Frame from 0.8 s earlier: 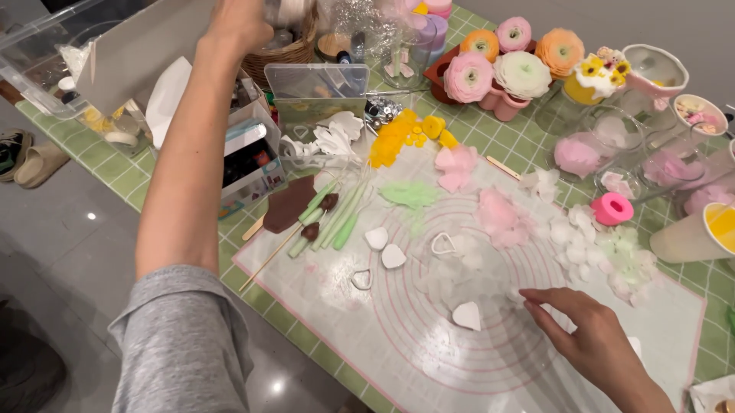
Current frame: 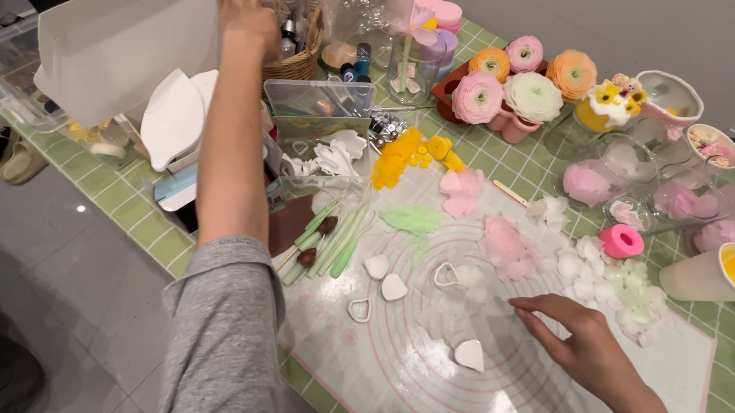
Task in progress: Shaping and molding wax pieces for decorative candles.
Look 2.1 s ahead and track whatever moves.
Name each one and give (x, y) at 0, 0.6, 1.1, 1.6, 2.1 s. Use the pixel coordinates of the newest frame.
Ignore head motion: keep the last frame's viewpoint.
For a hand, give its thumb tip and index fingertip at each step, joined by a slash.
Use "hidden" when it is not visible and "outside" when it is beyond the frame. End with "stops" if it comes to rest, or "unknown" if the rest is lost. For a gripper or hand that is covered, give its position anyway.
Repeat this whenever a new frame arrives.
large white board: (126, 52) (106, 39) (112, 32) (116, 25) (180, 72)
left hand: (275, 45)/(266, 23) (239, 20)/(240, 10) (261, 45)/outside (248, 21)/outside (344, 49)/(357, 31)
right hand: (525, 321)/(513, 299) (532, 327)/(525, 308) (520, 309)/(510, 291) (509, 296)/(496, 277) (514, 273)/(505, 252)

